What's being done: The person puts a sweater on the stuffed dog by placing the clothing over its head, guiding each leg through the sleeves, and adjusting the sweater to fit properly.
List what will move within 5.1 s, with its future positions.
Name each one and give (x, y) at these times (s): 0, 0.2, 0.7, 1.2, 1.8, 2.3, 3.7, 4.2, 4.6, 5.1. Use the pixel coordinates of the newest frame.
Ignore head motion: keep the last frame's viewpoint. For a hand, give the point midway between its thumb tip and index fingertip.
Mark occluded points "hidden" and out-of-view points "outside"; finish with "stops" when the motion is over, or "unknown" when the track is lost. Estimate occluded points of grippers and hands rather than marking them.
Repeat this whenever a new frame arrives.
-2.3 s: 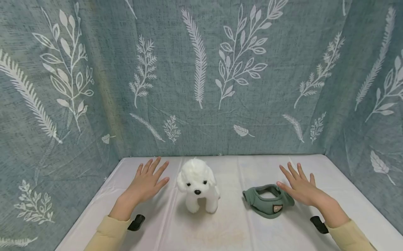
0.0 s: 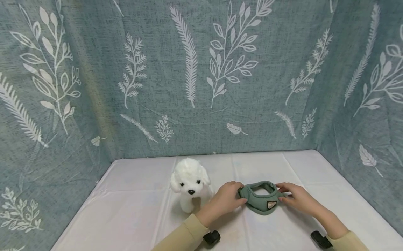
small green sweater with badge: (261, 199) (261, 199) (257, 197) (253, 193) (239, 178) (219, 169) (187, 170) (186, 172) stops
left hand: (236, 191) (236, 190) (233, 187) (228, 182) (212, 167) (192, 157) (159, 162) (159, 167) (160, 173) (156, 166)
right hand: (266, 190) (266, 192) (263, 191) (261, 182) (251, 168) (232, 158) (198, 158) (197, 159) (198, 163) (203, 159)

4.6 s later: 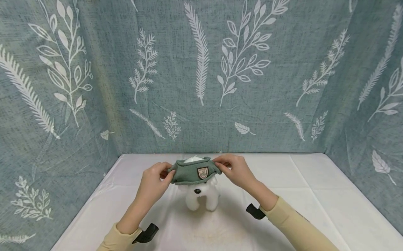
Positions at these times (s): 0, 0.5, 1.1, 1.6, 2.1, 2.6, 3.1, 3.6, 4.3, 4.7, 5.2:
white stuffed dog: (200, 187) (200, 187) (200, 187) (200, 187) (200, 187) (200, 187) (200, 187) (200, 187) (200, 187) (200, 187) (196, 178)
small green sweater with badge: (195, 172) (195, 172) (195, 171) (195, 170) (195, 172) (196, 176) (197, 182) (199, 186) (198, 183) (198, 183) (198, 186)
left hand: (168, 170) (165, 163) (174, 183) (178, 183) (177, 180) (175, 184) (174, 190) (175, 191) (175, 177) (174, 158) (182, 164)
right hand: (206, 162) (211, 157) (205, 176) (201, 177) (202, 183) (203, 188) (206, 189) (207, 187) (209, 183) (213, 160) (196, 163)

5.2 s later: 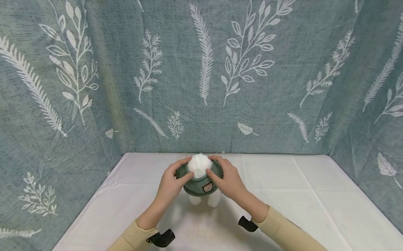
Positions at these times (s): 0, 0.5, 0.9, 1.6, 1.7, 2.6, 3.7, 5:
white stuffed dog: (201, 174) (202, 176) (203, 176) (203, 176) (203, 175) (203, 175) (204, 179) (205, 182)
small green sweater with badge: (201, 185) (202, 188) (203, 189) (203, 188) (203, 187) (203, 186) (203, 192) (202, 197)
left hand: (186, 163) (184, 168) (184, 170) (183, 167) (183, 164) (194, 165) stops
right hand: (199, 162) (203, 167) (205, 168) (207, 167) (210, 164) (200, 188) (201, 201) (200, 201)

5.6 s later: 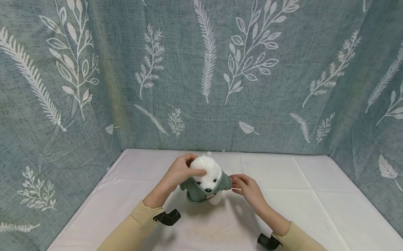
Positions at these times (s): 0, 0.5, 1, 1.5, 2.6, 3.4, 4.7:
left hand: (197, 166) (196, 164) (195, 165) (195, 165) (185, 163) (177, 179) (179, 178)
right hand: (222, 175) (216, 175) (218, 177) (215, 180) (197, 163) (198, 163) (216, 179)

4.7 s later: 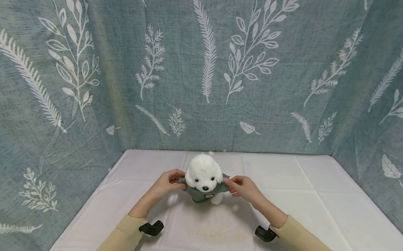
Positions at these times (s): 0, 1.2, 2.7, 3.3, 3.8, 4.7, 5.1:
white stuffed dog: (205, 180) (205, 180) (204, 179) (212, 180) (220, 186) (217, 183) (214, 180)
small green sweater with badge: (203, 193) (204, 193) (204, 192) (212, 191) (220, 190) (216, 182) (214, 179)
left hand: (180, 179) (180, 177) (185, 166) (192, 163) stops
right hand: (218, 179) (216, 175) (210, 169) (215, 170) (217, 169) (219, 170) (215, 172)

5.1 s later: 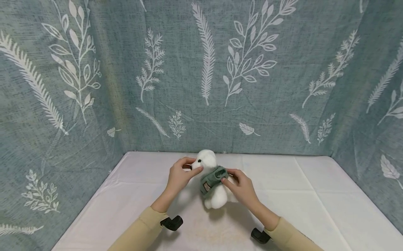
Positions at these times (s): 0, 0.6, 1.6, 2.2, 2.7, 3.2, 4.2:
small green sweater with badge: (213, 180) (214, 177) (215, 174) (218, 171) (220, 176) (217, 181) (218, 182)
left hand: (192, 163) (193, 166) (194, 161) (210, 175) (214, 189) (205, 173) (204, 176)
right hand: (215, 173) (216, 172) (223, 166) (223, 176) (219, 179) (221, 186) (222, 176)

